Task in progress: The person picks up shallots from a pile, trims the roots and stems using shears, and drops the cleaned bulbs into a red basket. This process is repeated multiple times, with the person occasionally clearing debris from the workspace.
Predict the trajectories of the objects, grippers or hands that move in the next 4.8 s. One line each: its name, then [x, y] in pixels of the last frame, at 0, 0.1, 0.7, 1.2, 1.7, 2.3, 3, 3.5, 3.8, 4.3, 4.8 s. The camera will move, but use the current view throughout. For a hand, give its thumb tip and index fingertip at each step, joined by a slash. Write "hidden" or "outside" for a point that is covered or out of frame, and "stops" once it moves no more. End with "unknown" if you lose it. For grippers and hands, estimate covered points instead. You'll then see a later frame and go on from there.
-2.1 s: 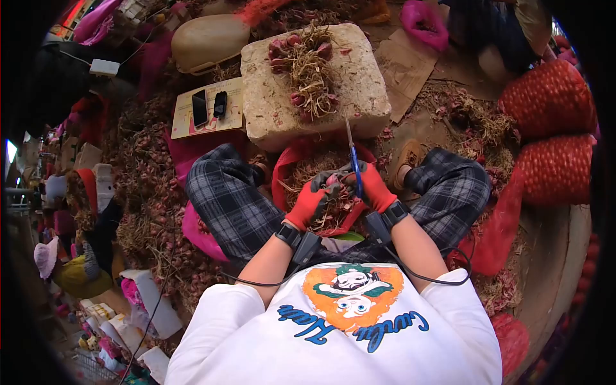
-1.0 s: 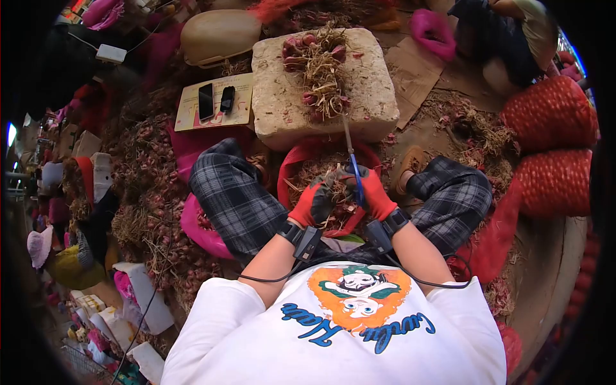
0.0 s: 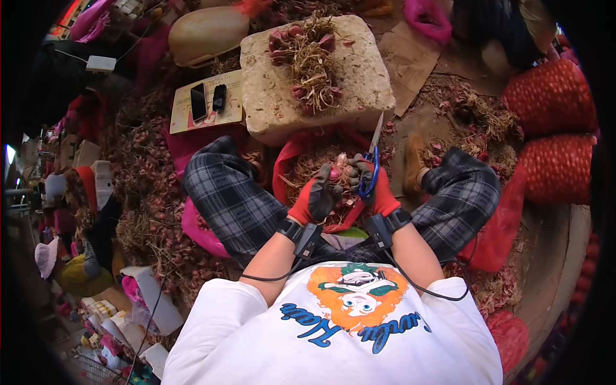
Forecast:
blue-handled scissors: [372, 158] [370, 154] [362, 155] [372, 178] [362, 195] [363, 202] [352, 201] [357, 198] [359, 202] [362, 193] [358, 196]
small shallot cluster: [338, 173] [328, 172] [341, 182] [323, 169] [321, 171] [326, 181] [327, 187] [321, 179] [323, 181] [326, 171] [316, 171]
left hand: [324, 167]/[340, 168] [317, 163]/[334, 165] [330, 169]/[345, 179] [307, 157]/[328, 164] [310, 157]/[323, 166] [319, 167]/[327, 181] [321, 172]/[325, 185] [312, 161]/[315, 172] [315, 163]/[318, 175] [313, 161]/[318, 167] [310, 159]/[311, 164]
right hand: [358, 160]/[352, 160] [354, 163]/[351, 163] [358, 171]/[354, 172] [373, 190]/[387, 177] [363, 214]/[374, 203] [368, 221]/[379, 208] [352, 215]/[366, 208] [356, 214]/[367, 204] [360, 217]/[372, 208] [358, 208]/[368, 202] [355, 210]/[365, 206]

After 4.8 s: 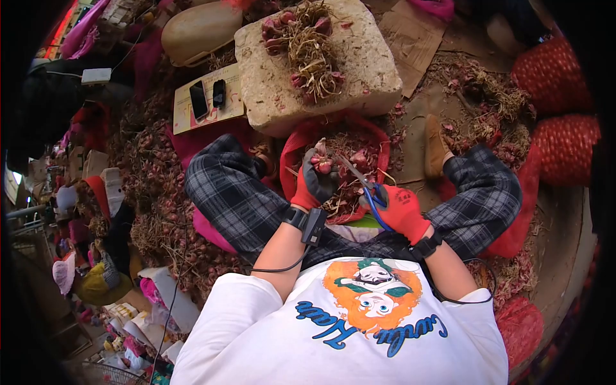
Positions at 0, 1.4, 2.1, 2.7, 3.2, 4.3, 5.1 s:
blue-handled scissors: [368, 188] [371, 188] [373, 144] [353, 152] [371, 144] [372, 184] [373, 186]
small shallot cluster: [322, 163] [329, 164] [350, 168] [346, 167] [336, 154] [333, 147] [333, 149]
left hand: [315, 151]/[317, 156] [317, 152]/[328, 159] [342, 162]/[355, 169] [344, 169]/[349, 174] [319, 151]/[341, 150] [318, 147]/[330, 151] [316, 146]/[329, 145]
right hand: [366, 203]/[375, 198] [371, 201]/[378, 195] [359, 157]/[360, 159] [351, 165]/[352, 156] [368, 159]/[365, 158] [368, 199]/[380, 194] [370, 200]/[383, 193]

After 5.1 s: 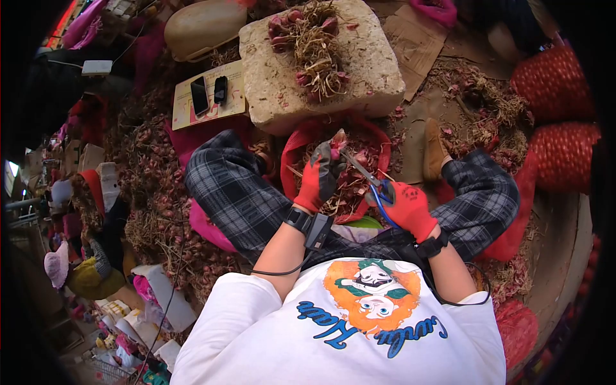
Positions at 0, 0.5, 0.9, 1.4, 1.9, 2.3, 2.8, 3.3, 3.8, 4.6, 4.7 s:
blue-handled scissors: [375, 185] [373, 187] [375, 143] [378, 142] [365, 143] [394, 141] [367, 164] [375, 167] [368, 173] [372, 178] [372, 178]
small shallot cluster: [337, 147] [338, 154] [346, 159] [348, 164] [352, 163] [334, 148] [328, 152] [335, 160] [324, 143] [329, 149] [330, 149]
left hand: [320, 144]/[333, 144] [329, 146]/[335, 140] [347, 175]/[344, 144] [347, 170]/[353, 159] [349, 175]/[350, 149] [329, 151]/[331, 135] [311, 143]/[331, 146] [321, 142]/[341, 159] [310, 143]/[317, 131] [319, 147]/[324, 136] [320, 147]/[324, 134]
right hand: [373, 199]/[386, 193] [373, 201]/[379, 192] [366, 167]/[368, 150] [364, 167]/[365, 157] [358, 166]/[360, 154] [379, 160]/[375, 153] [366, 182]/[375, 166] [376, 187]/[381, 171] [363, 197]/[373, 182] [380, 202]/[388, 185] [378, 201]/[388, 187]

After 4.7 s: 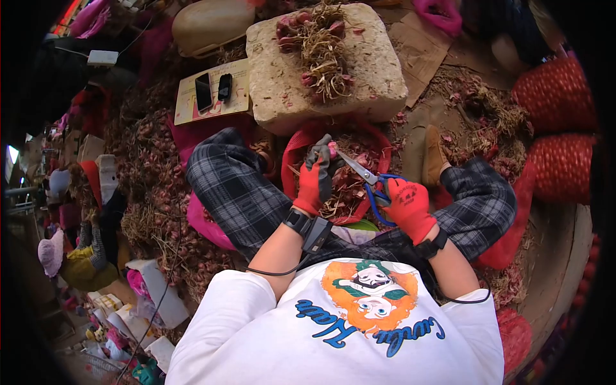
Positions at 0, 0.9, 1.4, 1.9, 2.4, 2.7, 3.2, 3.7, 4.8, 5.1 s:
left hand: [323, 148]/[327, 135] [338, 158]/[326, 133] [344, 164]/[338, 139] [336, 159]/[325, 135] [337, 158]/[326, 136] [335, 154]/[330, 137] [333, 153]/[337, 144] [335, 153]/[336, 144] [340, 158]/[331, 136] [343, 161]/[335, 139]
right hand: [378, 204]/[388, 190] [368, 204]/[378, 197] [370, 203]/[377, 201] [363, 202]/[368, 199] [368, 201]/[382, 193] [370, 202]/[382, 195] [373, 200]/[385, 194] [373, 199]/[383, 194] [372, 204]/[382, 195] [377, 205]/[387, 193]

